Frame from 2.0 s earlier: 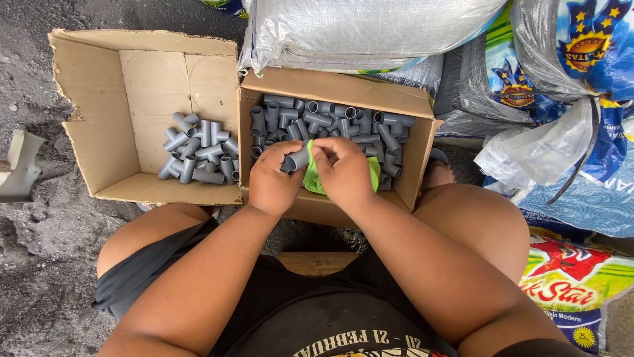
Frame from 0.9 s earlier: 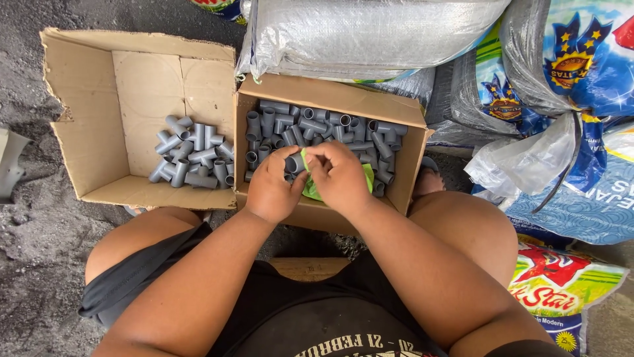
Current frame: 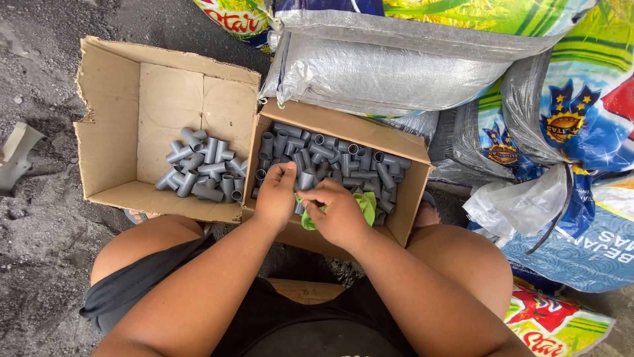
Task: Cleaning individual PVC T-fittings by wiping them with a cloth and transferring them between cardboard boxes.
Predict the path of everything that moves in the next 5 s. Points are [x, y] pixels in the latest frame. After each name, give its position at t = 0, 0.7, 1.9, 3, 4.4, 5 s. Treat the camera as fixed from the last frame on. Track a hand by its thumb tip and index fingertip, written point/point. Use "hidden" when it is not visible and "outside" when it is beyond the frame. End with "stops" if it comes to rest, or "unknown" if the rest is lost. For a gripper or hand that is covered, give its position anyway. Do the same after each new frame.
green cloth: [363, 206] [316, 211] [323, 207] [316, 213] stops
gray PVC T-fitting: [304, 179] [305, 193] [312, 170] [311, 170] [310, 180] [314, 179]
left hand: [287, 165]/[297, 172] [304, 168]/[304, 184] [317, 178]/[309, 161] [319, 174]/[315, 154] [304, 166]/[308, 165] [304, 165]/[310, 162]
right hand: [307, 202]/[298, 193] [319, 186]/[312, 173] [332, 175]/[330, 169] [321, 189]/[319, 187] [320, 187]/[315, 172] [319, 186]/[311, 175]

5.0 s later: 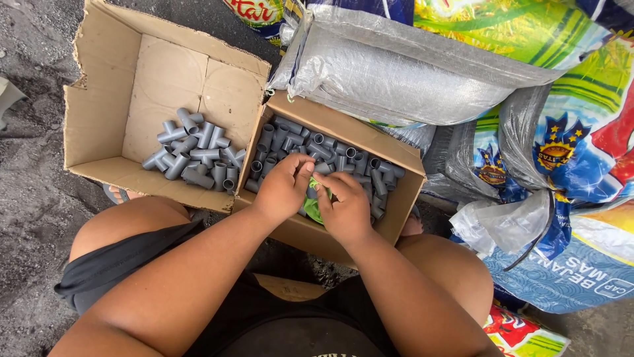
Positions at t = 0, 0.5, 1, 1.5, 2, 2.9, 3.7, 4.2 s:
left hand: [308, 161]/[313, 159] [305, 159]/[316, 170] [303, 152]/[310, 183] [298, 150]/[309, 182] [302, 151]/[310, 184] [299, 152]/[312, 178] [305, 152]/[314, 166] [301, 156]/[314, 173]
right hand: [320, 184]/[314, 172] [328, 174]/[326, 164] [314, 182]/[319, 174] [320, 185]/[311, 177] [324, 183]/[329, 176] [334, 170]/[330, 165] [321, 179]/[318, 174] [315, 187]/[310, 184]

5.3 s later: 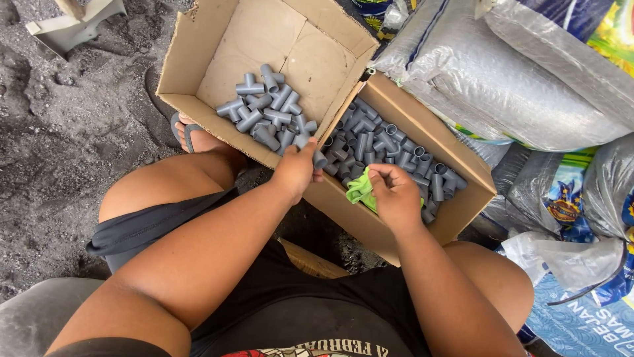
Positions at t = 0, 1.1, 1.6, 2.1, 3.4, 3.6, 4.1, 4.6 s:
green cloth: [362, 190] [468, 221] [481, 221] [470, 217] [419, 209] [409, 201] [407, 195] [417, 199]
gray PVC T-fitting: [312, 153] [317, 104] stops
gray PVC T-fitting: hidden hidden hidden hidden [408, 165] [408, 160] [421, 154] [420, 164]
left hand: [312, 139]/[314, 155] [392, 186]/[386, 170] [377, 174]/[385, 166] [370, 172]/[380, 156] [403, 177]/[403, 143] [404, 175]/[407, 144] [411, 171]/[419, 134] [411, 182]/[418, 142]
right hand: [375, 174]/[371, 168] [526, 205]/[531, 199] [520, 209]/[523, 203] [503, 202]/[504, 196] [434, 176]/[440, 168] [418, 172]/[420, 164] [421, 170]/[425, 160] [440, 172]/[444, 165]

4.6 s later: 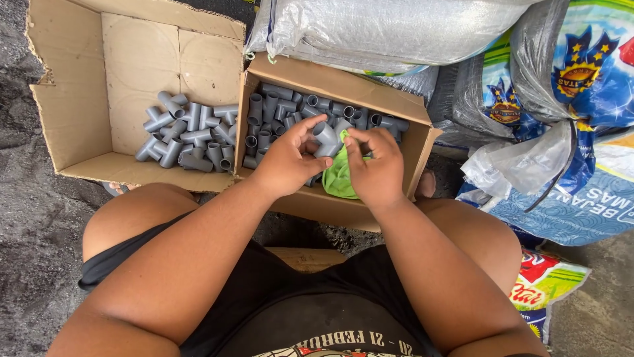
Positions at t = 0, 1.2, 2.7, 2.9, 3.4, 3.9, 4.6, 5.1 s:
green cloth: [338, 177] [333, 181] [333, 182] [330, 184] [330, 182] [327, 183] [325, 182] [332, 179]
gray PVC T-fitting: [330, 138] [323, 148] [324, 150] [322, 153] [321, 151] [319, 147] stops
left hand: [326, 161]/[321, 116] [328, 164]/[330, 132] [330, 165]/[329, 140] [328, 164]/[329, 139] [328, 163]/[329, 138] [324, 141]/[316, 133] [318, 134]/[316, 136] [313, 131]/[314, 133]
right hand: [350, 139]/[349, 131] [342, 145]/[343, 140] [346, 144]/[344, 139] [339, 151]/[336, 144] [341, 149]/[338, 140] [333, 150]/[329, 144] [330, 154]/[330, 148] [344, 143]/[343, 137]

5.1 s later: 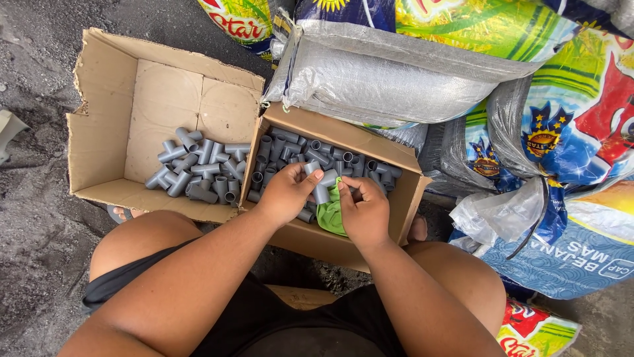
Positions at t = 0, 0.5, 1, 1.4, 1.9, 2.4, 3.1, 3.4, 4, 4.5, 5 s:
left hand: [317, 170]/[316, 172] [326, 180]/[319, 171] [323, 181]/[317, 173] [325, 191]/[314, 179] [323, 184]/[317, 170] [321, 180]/[317, 167] [321, 176]/[326, 179] [319, 176]/[328, 187] [326, 178]/[327, 186] [324, 183]/[325, 180] [319, 178]/[319, 174]
right hand: [344, 183]/[343, 178] [330, 189]/[329, 186] [325, 195]/[324, 191] [342, 189]/[341, 184] [339, 183]/[338, 178] [341, 184]/[342, 176] [323, 193]/[323, 187] [324, 199]/[322, 192] [331, 190]/[330, 184] [342, 183]/[340, 176] [325, 194]/[323, 187]

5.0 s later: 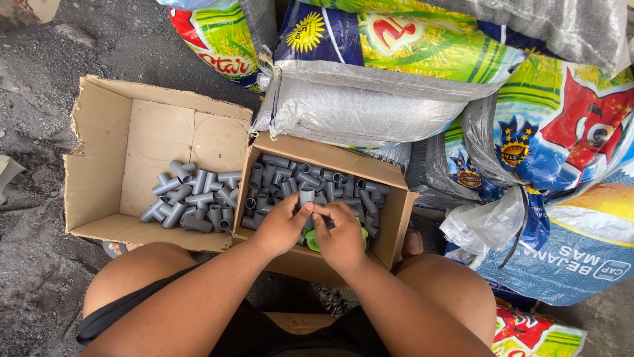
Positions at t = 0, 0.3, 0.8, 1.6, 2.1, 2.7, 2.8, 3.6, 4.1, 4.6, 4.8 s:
left hand: [309, 201]/[309, 197] [312, 204]/[313, 200] [308, 201]/[311, 201] [311, 203]/[312, 200] [312, 201]/[311, 198] [312, 202]/[311, 196] [311, 200]/[312, 195] [302, 190]/[311, 198] [321, 206]/[320, 197] [316, 218]/[311, 202] [313, 218]/[305, 204]
right hand: [316, 215]/[314, 209] [326, 207]/[323, 201] [313, 215]/[312, 209] [318, 213]/[315, 205] [328, 204]/[327, 198] [317, 214]/[317, 207] [326, 207]/[326, 202] [323, 208]/[323, 204] [326, 203]/[326, 199] [326, 205]/[325, 196] [318, 214]/[315, 202]

